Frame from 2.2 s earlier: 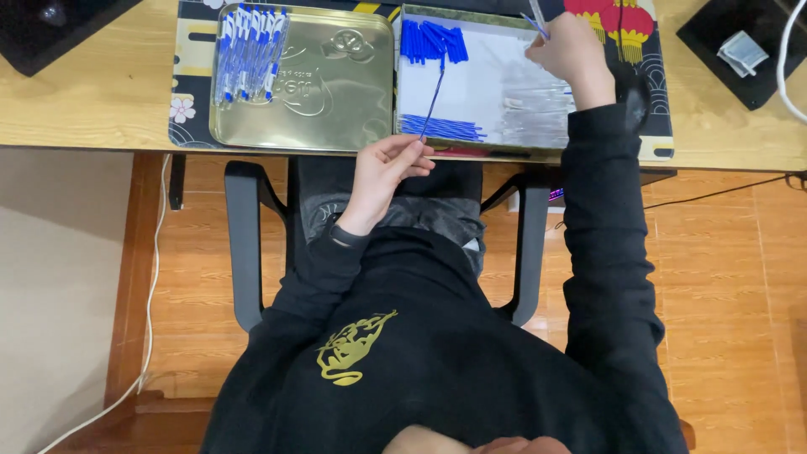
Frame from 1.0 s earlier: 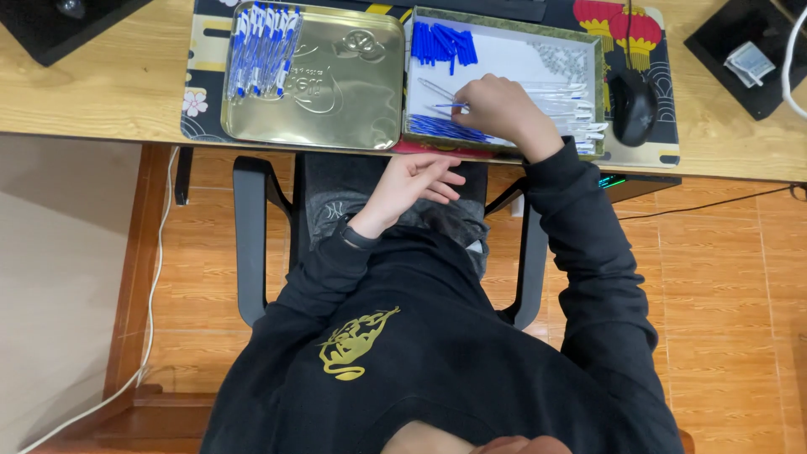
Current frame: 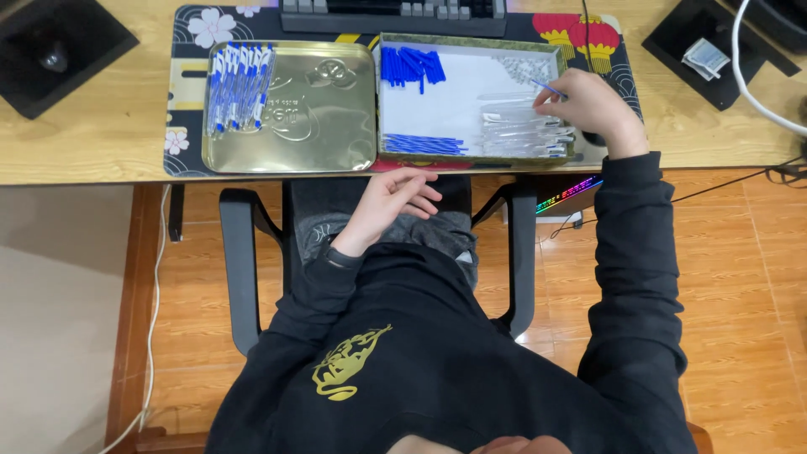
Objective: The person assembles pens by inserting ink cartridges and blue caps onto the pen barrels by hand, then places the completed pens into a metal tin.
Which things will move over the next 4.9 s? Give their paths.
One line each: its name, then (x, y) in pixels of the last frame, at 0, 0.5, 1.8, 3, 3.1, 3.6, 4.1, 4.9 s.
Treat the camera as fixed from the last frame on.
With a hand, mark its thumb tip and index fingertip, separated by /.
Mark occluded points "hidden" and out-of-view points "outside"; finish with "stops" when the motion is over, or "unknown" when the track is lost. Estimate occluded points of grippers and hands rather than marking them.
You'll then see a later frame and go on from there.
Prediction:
thin blue rod: (549, 88) (541, 95) (512, 131) (448, 171) (444, 170) (461, 175) (458, 181) (434, 205)
clear pen with white clip: hidden hidden (287, 94) (376, 179) (382, 165) (381, 155) (390, 162) (388, 157)
blue pen plunger cap: hidden hidden hidden (362, 134) (385, 142) (382, 133) (392, 141) (369, 146)
left hand: (423, 179)/(439, 178) (363, 146)/(380, 138) (277, 117)/(272, 117) (370, 150)/(381, 149) (383, 158)/(395, 154) (385, 153)/(391, 144) (390, 159)/(397, 146) (392, 158)/(385, 145)
right hand: (538, 108)/(539, 112) (535, 117)/(531, 111) (502, 139)/(480, 147) (435, 166)/(414, 180) (431, 174)/(428, 208) (434, 164)/(418, 159) (431, 168)/(415, 159) (410, 180)/(399, 168)

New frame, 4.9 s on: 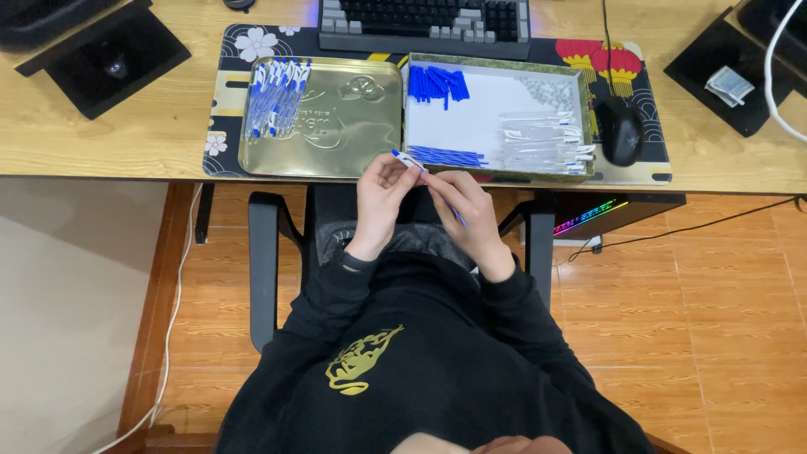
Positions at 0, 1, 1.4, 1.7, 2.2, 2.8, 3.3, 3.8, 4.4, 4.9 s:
thin blue rod: (455, 212) (494, 174) (480, 185) (498, 186) (531, 114) (479, 49) (473, 56) (472, 54) (441, 151) (447, 148)
clear pen with white clip: (414, 165) (429, 185) (433, 192) (434, 190) (442, 188) (438, 179) (441, 183) (432, 188) (406, 182) (422, 134)
blue pen plunger cap: (396, 154) (422, 171) (453, 183) (454, 183) (491, 124) (477, 86) (470, 89) hidden hidden hidden
left hand: (417, 167)/(410, 155) (438, 187)/(431, 175) (446, 196)/(436, 186) (446, 195)/(436, 184) (448, 194)/(449, 186) (441, 187)/(445, 180) (445, 190)/(449, 184) (436, 183)/(440, 166) (377, 151)/(380, 147) (417, 176)/(421, 176)
right hand: (434, 187)/(424, 175) (479, 166)/(454, 174) (444, 187)/(445, 177) (458, 180)/(457, 171) (498, 104)/(495, 105) (477, 57)/(480, 77) (474, 67)/(469, 88) (473, 66)/(475, 62) (423, 150)/(402, 132) (413, 153)/(412, 146)

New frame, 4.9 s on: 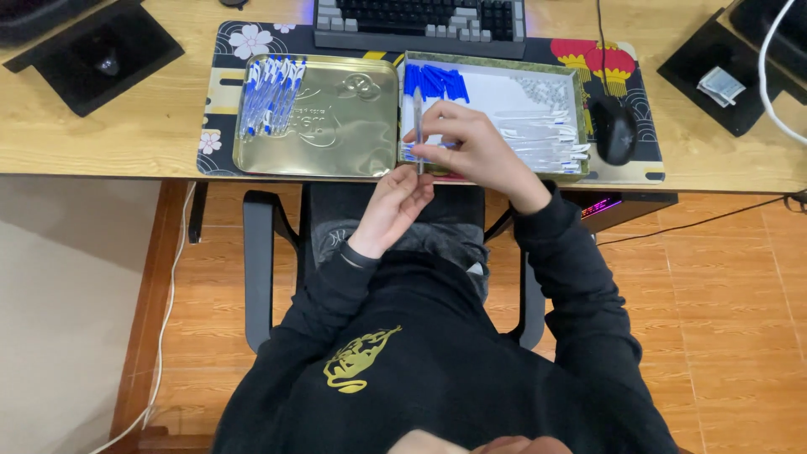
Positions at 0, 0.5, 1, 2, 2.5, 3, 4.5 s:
thin blue rod: (444, 145) (549, 68) (550, 97) (532, 80) (524, 72) (497, 103) (441, 128)
clear pen with white clip: (419, 131) (517, 50) (530, 109) hidden hidden hidden hidden
blue ink refill: hidden (439, 156) (434, 146) (446, 155) (447, 148) (437, 139) hidden
left hand: (413, 173)/(417, 173) (426, 183)/(432, 179) (420, 175)/(427, 173) (426, 176)/(431, 174) stops
right hand: (410, 150)/(409, 143) (508, 60)/(502, 52) (548, 113)/(551, 111) (465, 139)/(456, 137) (522, 86)/(526, 89) (465, 98)/(453, 97) (435, 147)/(434, 143)

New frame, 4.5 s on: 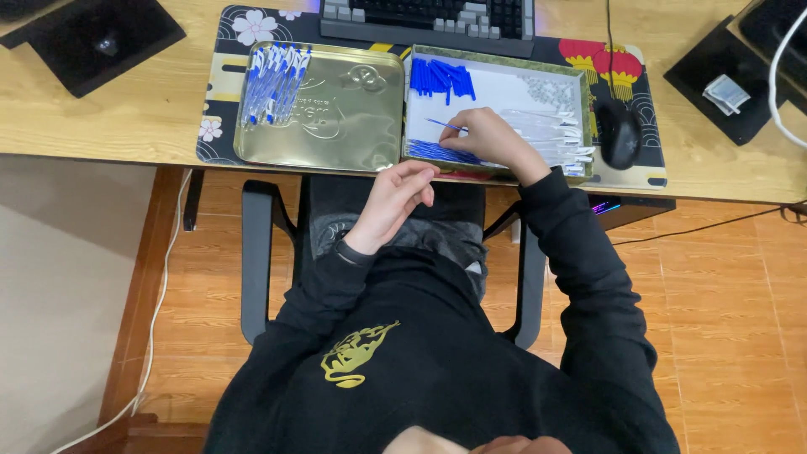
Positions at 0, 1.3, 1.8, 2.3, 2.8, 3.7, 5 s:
thin blue rod: (448, 125) (492, 152) (497, 166) (501, 173) (512, 171) (481, 157) (516, 170)
clear pen with white clip and blue cap: hidden hidden (297, 80) (308, 81) (469, 177) (416, 158) (491, 169)
left hand: (429, 175)/(439, 168) (299, 112)/(294, 102) (296, 116)/(288, 111) (295, 108)/(291, 111) (434, 198)/(441, 187) (422, 165)/(435, 178) unknown
right hand: (440, 144)/(439, 140) (473, 152)/(467, 164) (479, 165)/(468, 173) (479, 170)/(470, 174) (482, 165)/(476, 159) (468, 167)/(449, 162) (478, 166)/(467, 172)

